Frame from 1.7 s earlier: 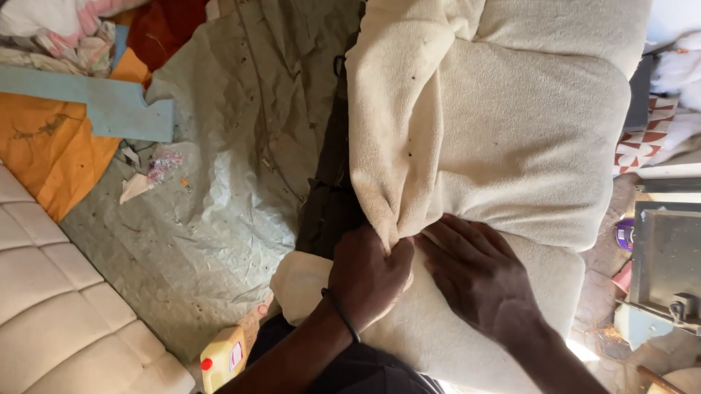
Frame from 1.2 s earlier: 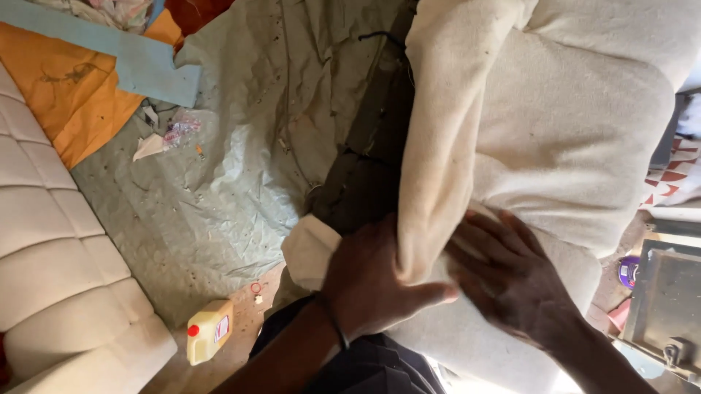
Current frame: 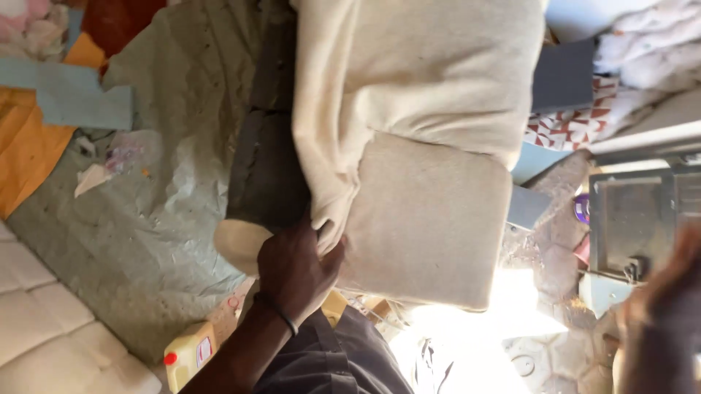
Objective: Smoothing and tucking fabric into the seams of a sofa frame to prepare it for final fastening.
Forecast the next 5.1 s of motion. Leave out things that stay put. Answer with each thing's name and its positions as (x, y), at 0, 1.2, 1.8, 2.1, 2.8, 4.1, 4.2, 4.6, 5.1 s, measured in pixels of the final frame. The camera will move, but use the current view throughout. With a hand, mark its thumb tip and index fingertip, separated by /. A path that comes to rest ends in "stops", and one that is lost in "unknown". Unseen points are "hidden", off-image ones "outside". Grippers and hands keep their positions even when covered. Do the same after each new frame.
cream upholstery fabric: (394, 88) (418, 98) (420, 87) (406, 89) (392, 97) (377, 68) (376, 65) (383, 54) (406, 36)
left hand: (343, 240)/(324, 236) (344, 267)/(325, 249) (328, 263)/(319, 240) (334, 260)/(325, 234) (319, 255)/(307, 243) (316, 153)/(303, 136) (291, 134)/(284, 138) (337, 81)/(318, 93) (372, 129)/(344, 112)
right hand: (690, 231)/(688, 260) (522, 229)/(492, 180) (469, 248)/(500, 252) (350, 254)/(366, 226) (318, 275)/(338, 254) (279, 171)/(350, 154) (299, 129)/(364, 126) (298, 115)/(354, 128) (441, 159)/(472, 150)

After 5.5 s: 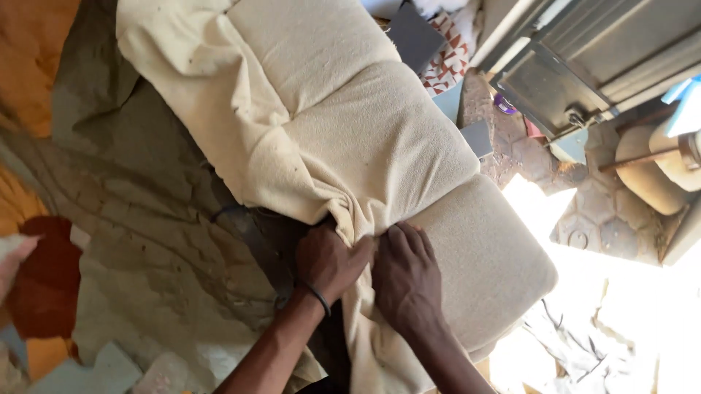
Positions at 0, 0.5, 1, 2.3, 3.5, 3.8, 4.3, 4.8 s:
cream upholstery fabric: (329, 148) (306, 115) (290, 79) (309, 105) (342, 73) (342, 78) (357, 55) (371, 59)
left hand: (368, 237)/(344, 251) (291, 241)/(255, 281) (324, 208)/(351, 182) (314, 230)/(334, 205) (464, 120)/(424, 115) (426, 109)/(421, 83) (437, 89)/(424, 39) (479, 72)/(435, 117)
right hand: (376, 255)/(380, 251) (387, 221)/(402, 193) (378, 190)/(406, 162) (321, 243)/(338, 222) (413, 179)/(473, 160) (443, 153)/(457, 159) (406, 96)/(399, 102) (394, 103)/(387, 99)

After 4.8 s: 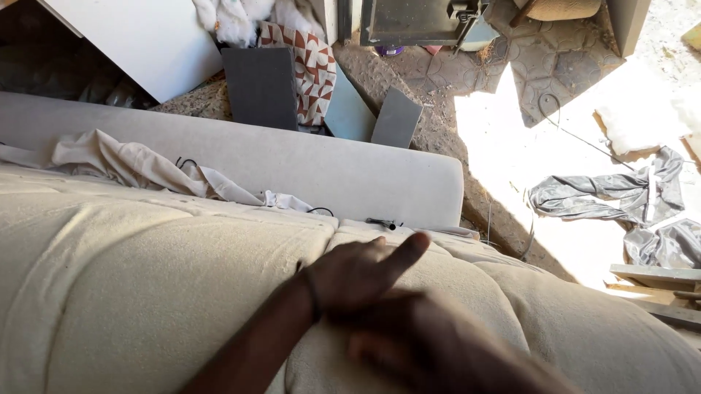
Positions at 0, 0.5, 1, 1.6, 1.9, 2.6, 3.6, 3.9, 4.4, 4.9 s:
cream upholstery fabric: (285, 317) (291, 335) (257, 367) outside outside outside outside outside outside outside
left hand: (423, 232)/(402, 269) (405, 231)/(369, 237) (397, 244)/(348, 226) outside/(287, 360) outside outside outside outside outside outside
right hand: (361, 346)/(344, 328) (412, 257)/(406, 252) (406, 258)/(403, 240) (321, 359)/(325, 361) (298, 371)/(285, 323) outside outside outside outside outside

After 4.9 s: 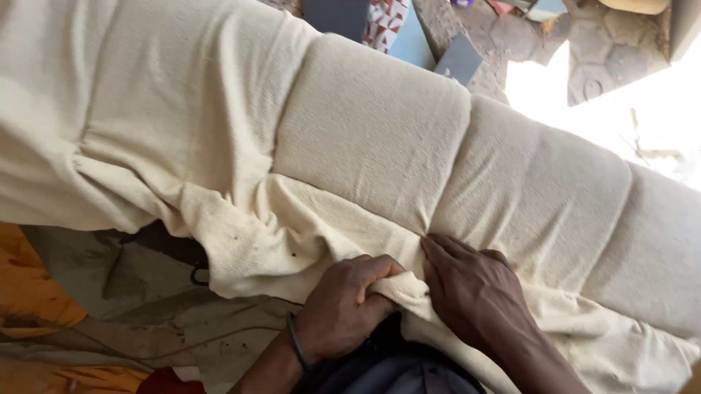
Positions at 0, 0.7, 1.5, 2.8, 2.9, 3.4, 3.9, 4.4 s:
cream upholstery fabric: (361, 186) (365, 182) (364, 183) (381, 188) (383, 189) (391, 195) stops
left hand: (392, 305)/(406, 291) (403, 288)/(414, 274) (396, 280)/(400, 263) (444, 288)/(465, 242) (451, 286)/(466, 245) (498, 304)/(515, 271) (496, 308)/(521, 265) (510, 305)/(523, 280)
right hand: (431, 267)/(424, 238) (441, 281)/(425, 231) (432, 263)/(423, 237) (443, 304)/(456, 251) (481, 303)/(481, 267) (502, 310)/(506, 279) (480, 323)/(510, 266) (501, 306)/(536, 265)

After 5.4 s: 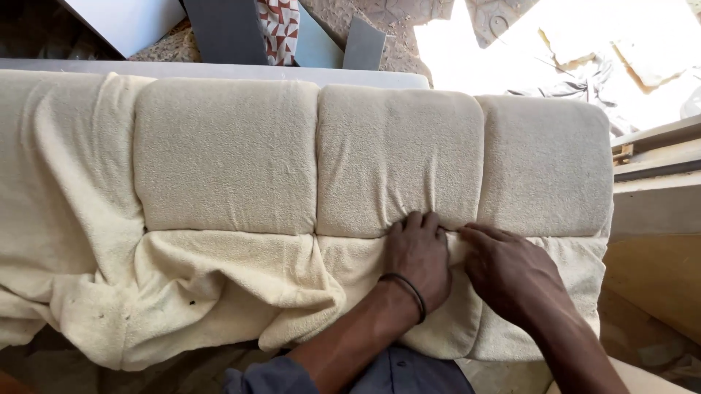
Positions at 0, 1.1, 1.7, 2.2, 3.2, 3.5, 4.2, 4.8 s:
cream upholstery fabric: (279, 213) (282, 219) (276, 218) (276, 210) (294, 203) (290, 205) (290, 205) (306, 156)
left hand: (445, 256)/(441, 240) (465, 313)/(467, 275) (460, 356)/(454, 301) (468, 202)/(448, 144) (398, 171)/(337, 120) (394, 134)/(322, 95) (531, 79)/(486, 85) (408, 107)/(395, 88)
right hand: (467, 259)/(457, 232) (410, 155)/(436, 108) (397, 192)/(448, 135) (444, 193)/(457, 153) (447, 217)/(467, 180) (495, 112)/(491, 100) (504, 100)/(481, 109) (435, 146)/(423, 107)

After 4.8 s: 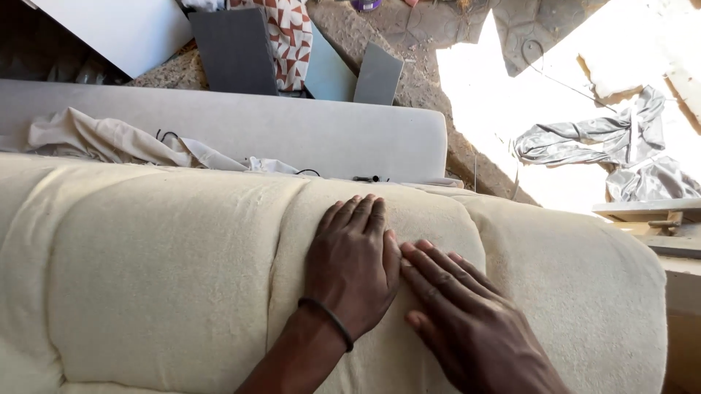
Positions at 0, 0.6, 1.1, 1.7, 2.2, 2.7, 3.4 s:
cream upholstery fabric: (252, 312) (252, 297) (262, 279) (269, 283) (279, 271) (278, 273) (397, 294)
left hand: (393, 238)/(383, 201) (350, 231)/(335, 194) (342, 203)/(335, 200) (442, 282)/(427, 195) (446, 249)/(431, 202) (440, 244)/(426, 202) (634, 303)/(602, 229)
right hand: (419, 309)/(408, 255) (412, 187)/(412, 198) (370, 331)/(359, 263) (378, 376)/(355, 347) (473, 236)/(466, 206) (552, 198)/(544, 215) (628, 270)/(595, 238)

